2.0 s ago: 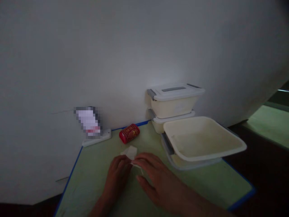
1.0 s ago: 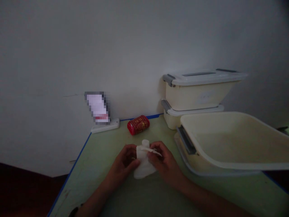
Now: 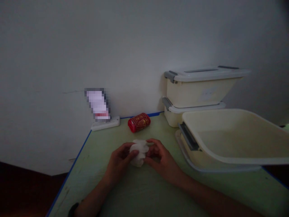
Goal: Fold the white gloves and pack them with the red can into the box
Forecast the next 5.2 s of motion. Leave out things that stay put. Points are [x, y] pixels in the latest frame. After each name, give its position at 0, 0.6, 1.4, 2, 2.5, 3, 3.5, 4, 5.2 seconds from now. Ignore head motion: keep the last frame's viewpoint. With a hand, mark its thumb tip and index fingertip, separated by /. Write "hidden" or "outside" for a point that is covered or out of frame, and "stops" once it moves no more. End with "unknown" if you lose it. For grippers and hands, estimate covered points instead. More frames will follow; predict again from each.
white latex glove: [139, 151] [141, 152] [139, 150] [144, 159] [144, 166] [147, 161] [143, 155] [142, 178] [141, 166]
left hand: [138, 152]/[137, 146] [126, 140]/[129, 138] [128, 144]/[126, 134] [143, 167]/[135, 136] [136, 151]/[127, 133] [134, 157]/[133, 135] [120, 143]/[120, 130] [134, 148]/[128, 132] [134, 146]/[120, 131]
right hand: [145, 159]/[147, 143] [150, 148]/[149, 144] [155, 148]/[150, 141] [149, 159]/[151, 154] [148, 155]/[144, 155] [157, 142]/[156, 149] [150, 150]/[149, 146] [144, 166]/[145, 159] [151, 153]/[155, 156]

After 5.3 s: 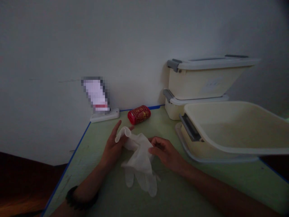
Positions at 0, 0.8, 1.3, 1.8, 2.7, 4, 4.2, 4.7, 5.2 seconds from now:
white latex glove: [140, 157] [136, 170] [135, 168] [135, 169] [141, 166] [146, 145] [147, 144] [141, 146] [138, 150]
left hand: [130, 135]/[121, 122] [128, 132]/[123, 125] [127, 138]/[127, 129] [133, 144]/[134, 134] [121, 138]/[120, 137] [129, 143]/[133, 134] [129, 148]/[131, 133] [115, 154]/[123, 145] [117, 150]/[121, 147]
right hand: [150, 149]/[155, 151] [149, 156]/[148, 163] [145, 154]/[139, 143] [143, 158]/[145, 140] [151, 153]/[151, 153] [155, 168]/[149, 161] [163, 156]/[154, 156] [148, 161]/[144, 147] [147, 155]/[144, 142]

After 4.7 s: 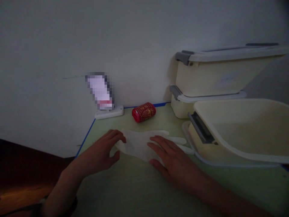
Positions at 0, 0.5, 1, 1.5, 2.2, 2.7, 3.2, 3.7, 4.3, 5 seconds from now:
white latex glove: [145, 145] [142, 148] [143, 148] [147, 145] [143, 147] [145, 144] [143, 144] [139, 176] [147, 145] [152, 144]
left hand: [119, 152]/[127, 143] [121, 149]/[125, 145] [119, 158]/[122, 136] [111, 159]/[125, 144] [113, 143]/[115, 143] [115, 136]/[110, 143] [118, 136]/[115, 135] [111, 176]/[108, 159] [111, 134]/[110, 125] [121, 150]/[123, 133]
right hand: [152, 161]/[148, 146] [152, 154]/[149, 141] [152, 166]/[150, 141] [162, 158]/[160, 162] [163, 158]/[158, 154] [165, 142]/[160, 137] [153, 152]/[152, 136] [152, 179]/[146, 156] [158, 146]/[156, 139] [173, 138]/[170, 127]

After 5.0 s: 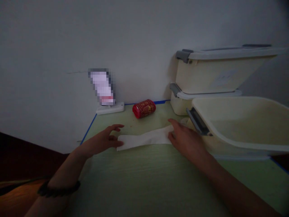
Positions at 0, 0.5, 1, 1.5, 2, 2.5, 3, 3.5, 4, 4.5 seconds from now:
white latex glove: [151, 138] [150, 139] [150, 138] [148, 139] [145, 136] [142, 132] [136, 171] [131, 170] [142, 169] [145, 169]
left hand: [122, 143]/[124, 128] [139, 143]/[143, 134] [138, 144]/[140, 132] [126, 140]/[121, 143] [121, 131]/[118, 124] [120, 124]/[113, 109] [104, 116]/[100, 107] [134, 127]/[131, 118] [134, 123]/[132, 121] [136, 124]/[136, 120]
right hand: [172, 133]/[169, 122] [151, 148]/[150, 133] [152, 147]/[152, 132] [153, 146]/[149, 143] [157, 140]/[152, 132] [150, 141]/[151, 123] [155, 208]/[149, 191] [146, 157]/[146, 150] [139, 164]/[138, 160] [147, 147]/[149, 142]

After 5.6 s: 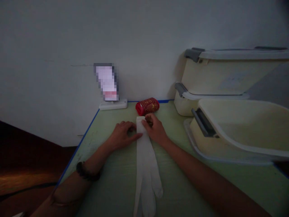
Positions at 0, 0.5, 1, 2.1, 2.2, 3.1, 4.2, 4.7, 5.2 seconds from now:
white latex glove: [147, 164] [145, 159] [143, 154] [142, 159] [142, 159] [140, 162] [142, 163] [144, 155] [148, 147]
left hand: [141, 135]/[136, 131] [139, 135]/[140, 134] [140, 136]/[142, 133] [135, 139]/[137, 140] [135, 139]/[137, 140] [134, 141]/[136, 142] [141, 141]/[139, 140] [142, 133]/[140, 128] [144, 135]/[143, 127]
right hand: [143, 121]/[144, 119] [143, 123]/[147, 109] [140, 135]/[138, 116] [148, 172]/[144, 172] [148, 174]/[144, 173] [147, 182]/[142, 182] [148, 176]/[142, 174] [150, 147]/[148, 134] [151, 142]/[150, 134]

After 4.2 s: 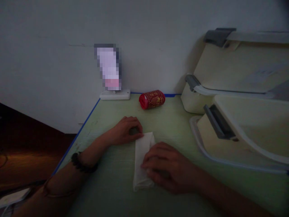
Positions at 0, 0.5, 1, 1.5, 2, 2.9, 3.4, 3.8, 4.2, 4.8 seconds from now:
white latex glove: [143, 159] [145, 151] [150, 142] [148, 140] [147, 140] [147, 140] [149, 136] [150, 135] [152, 147] [151, 143]
left hand: [143, 136]/[141, 134] [145, 127]/[143, 122] [146, 129]/[146, 121] [141, 124]/[142, 118] [141, 126]/[143, 122] [144, 120]/[142, 120] [147, 126]/[145, 117] [147, 134]/[146, 128] [144, 139]/[146, 140] [144, 136]/[144, 134]
right hand: [149, 174]/[143, 171] [152, 143]/[151, 128] [154, 137]/[154, 129] [152, 172]/[148, 162] [151, 158]/[148, 156] [154, 132]/[157, 123] [155, 130]/[153, 127] [153, 137]/[152, 128] [155, 140]/[148, 141] [160, 136]/[149, 129]

